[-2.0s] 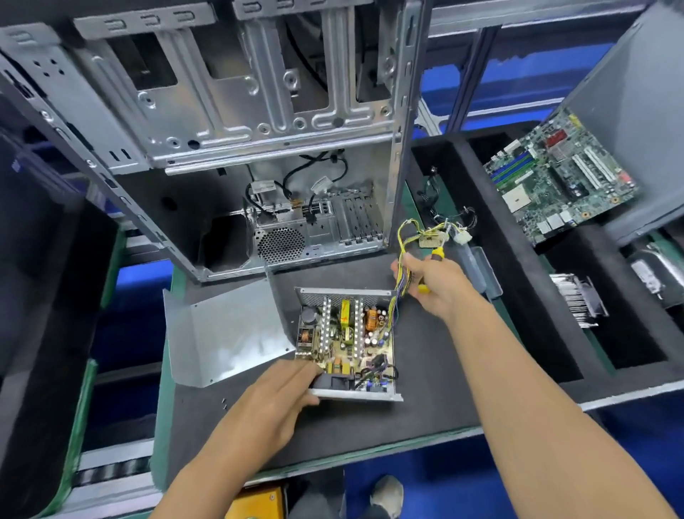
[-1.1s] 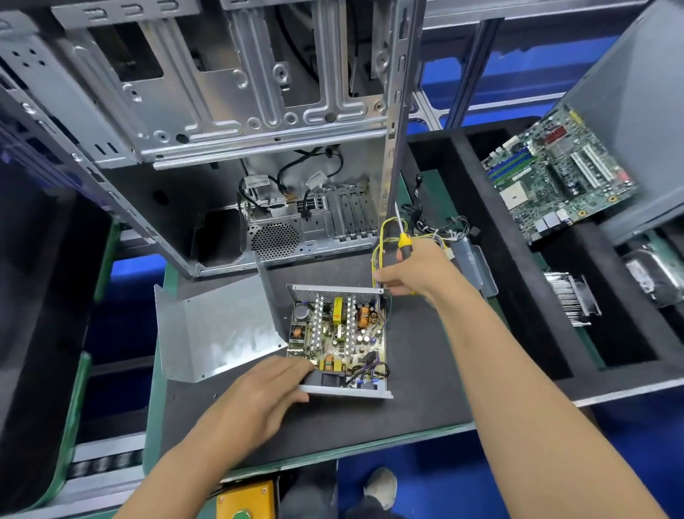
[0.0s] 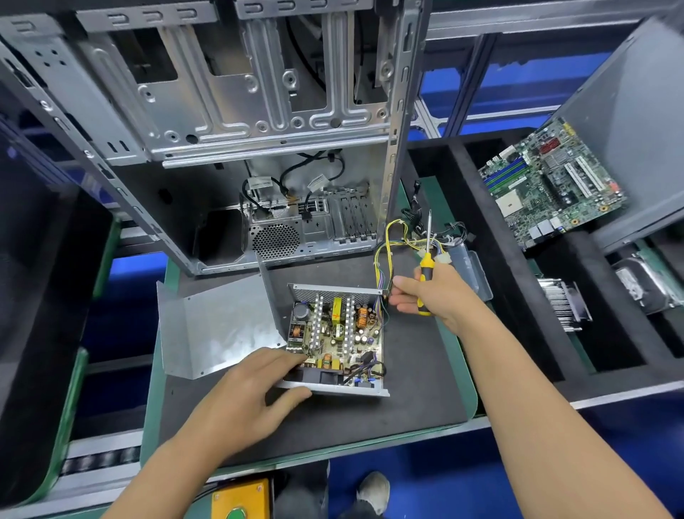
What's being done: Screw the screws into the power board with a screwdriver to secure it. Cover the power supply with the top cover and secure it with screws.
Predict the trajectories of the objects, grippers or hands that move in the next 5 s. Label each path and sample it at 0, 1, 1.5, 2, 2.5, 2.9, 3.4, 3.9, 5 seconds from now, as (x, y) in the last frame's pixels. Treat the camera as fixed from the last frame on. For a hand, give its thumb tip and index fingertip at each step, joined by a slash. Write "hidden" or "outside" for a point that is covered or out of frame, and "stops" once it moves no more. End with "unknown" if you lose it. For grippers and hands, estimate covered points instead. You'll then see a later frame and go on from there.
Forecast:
yellow and black screwdriver: (426, 268) hidden hidden (423, 319) stops
gray metal power supply cover: (221, 324) (200, 299) (266, 268) (380, 262) (351, 273) (322, 303) (319, 322) (329, 318) (322, 326)
left hand: (307, 388)/(304, 358) (147, 336)/(158, 339) (287, 362)/(302, 346) (252, 280)/(314, 318) (318, 276)/(308, 268) (291, 298)/(297, 305) (288, 317)/(294, 325) (300, 308)/(304, 315) (286, 306)/(293, 304)
right hand: (396, 279)/(413, 278) (380, 274)/(386, 264) (346, 280)/(343, 217) (418, 256)/(400, 245) (422, 348)/(395, 374) (408, 331)/(400, 345) (407, 316)/(390, 340) (408, 306)/(374, 325) (377, 318)/(381, 328)

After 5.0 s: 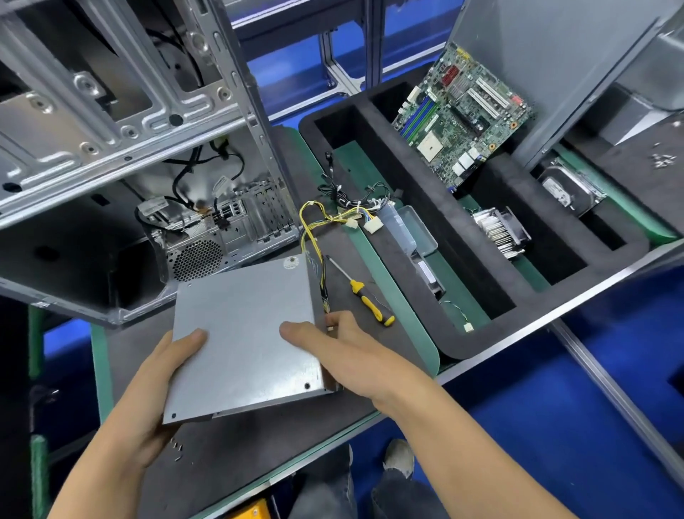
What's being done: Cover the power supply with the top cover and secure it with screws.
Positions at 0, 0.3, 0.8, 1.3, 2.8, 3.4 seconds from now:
gray metal power supply cover: (248, 339) (244, 338) (246, 348) (243, 341) (246, 347) (247, 357)
left hand: (203, 332)/(214, 326) (191, 224)/(205, 244) (347, 249)/(305, 279) (315, 270)/(294, 268) (301, 250)/(293, 272) (319, 258)/(298, 279)
right hand: (285, 318)/(313, 319) (289, 318)/(311, 318) (287, 321)/(309, 314) (287, 319)/(310, 313) (284, 320)/(300, 318) (332, 303)/(315, 300)

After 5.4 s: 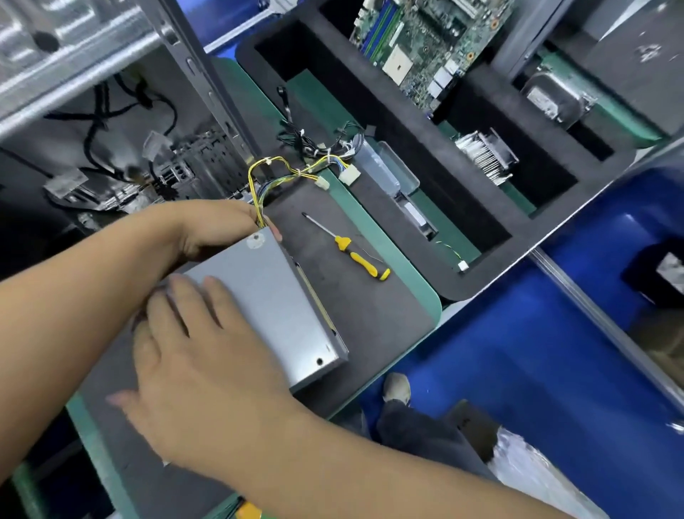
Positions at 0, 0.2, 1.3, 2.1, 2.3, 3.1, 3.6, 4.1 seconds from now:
gray metal power supply cover: hidden hidden (231, 331) (228, 327) (231, 325) (232, 319) stops

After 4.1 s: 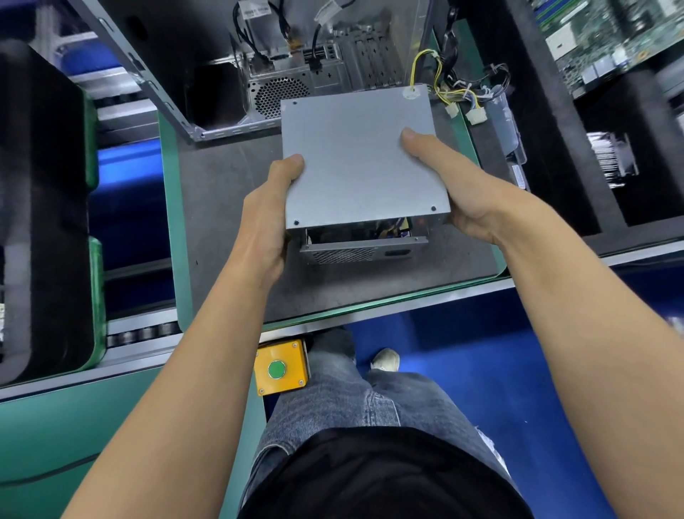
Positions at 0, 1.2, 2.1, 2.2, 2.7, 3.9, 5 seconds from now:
gray metal power supply cover: (362, 156) (359, 182) (347, 195) (348, 195) (352, 194) (383, 198) (374, 198)
power supply base with circuit board and wires: (362, 241) (362, 241) (349, 259) (347, 261) (340, 272) (428, 282) (429, 277)
left hand: (302, 161)/(320, 171) (304, 175)/(323, 185) (300, 182)/(318, 187) (300, 182)/(318, 186) (295, 161)/(311, 169) (321, 182)/(335, 203) (311, 181)/(297, 188)
right hand: (395, 137)/(380, 149) (452, 135)/(424, 177) (430, 77)/(395, 145) (430, 65)/(395, 139) (401, 110)/(390, 140) (402, 109)/(420, 175) (398, 114)/(418, 177)

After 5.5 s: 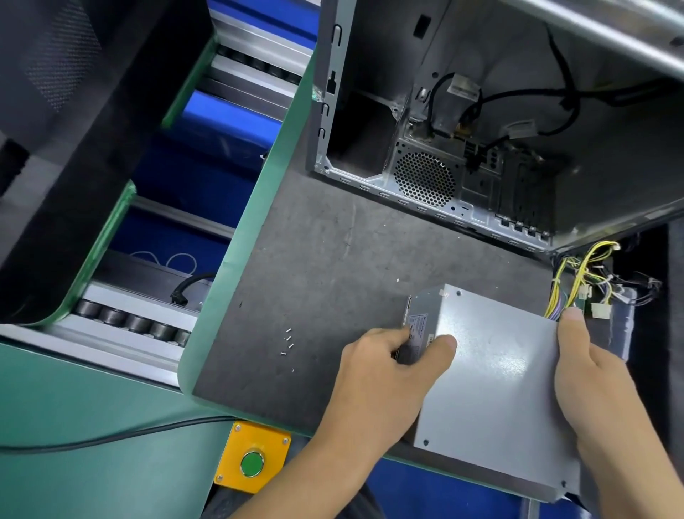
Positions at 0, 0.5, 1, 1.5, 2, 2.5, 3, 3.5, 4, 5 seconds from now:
gray metal power supply cover: (498, 385) (500, 387) (504, 387) (500, 387) (500, 386) (497, 385) (495, 385) (501, 386) (496, 389) (459, 368)
left hand: (451, 338)/(418, 376) (450, 334)/(408, 376) (463, 330)/(433, 341) (472, 335)/(427, 307) (468, 340)/(419, 308) (467, 343)/(422, 315) (473, 347)/(417, 311) (466, 331)/(443, 325) (463, 319)/(426, 370) (462, 312)/(422, 293)
right hand: (570, 308)/(529, 362) (576, 309)/(536, 361) (578, 309)/(536, 359) (581, 309)/(537, 359) (578, 308)/(537, 360) (575, 305)/(546, 361) (572, 305)/(551, 364) (576, 325)/(535, 378) (592, 368)/(551, 424) outside

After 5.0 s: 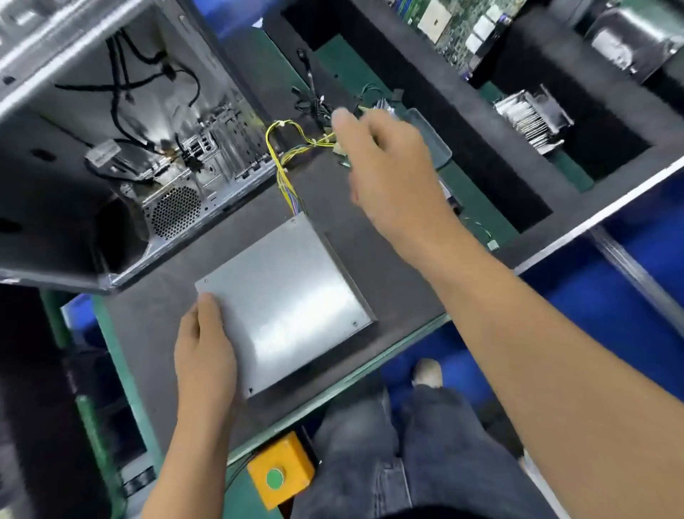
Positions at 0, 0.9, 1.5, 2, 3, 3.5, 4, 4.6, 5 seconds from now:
yellow and black screwdriver: (390, 180) (390, 180) (390, 180) (390, 180) (390, 180) (390, 180) (390, 180) (390, 177) (404, 162)
gray metal power supply cover: (286, 304) (295, 299) (301, 294) (267, 314) (289, 288) (298, 283) (306, 276) (326, 260) (326, 260)
left hand: (200, 294)/(215, 291) (345, 357)/(335, 243) (355, 371)/(311, 226) (199, 310)/(226, 303) (223, 305)/(239, 281) (220, 301)/(232, 273) (221, 296)/(225, 273) (178, 409)/(175, 400) (192, 391)/(191, 395)
right hand: (338, 110)/(367, 159) (407, 202)/(406, 240) (447, 178)/(462, 226) (386, 232)/(402, 267) (253, 241)/(292, 267) (320, 238)/(324, 282) (325, 234)/(337, 254) (413, 200)/(414, 186) (413, 178)/(422, 170)

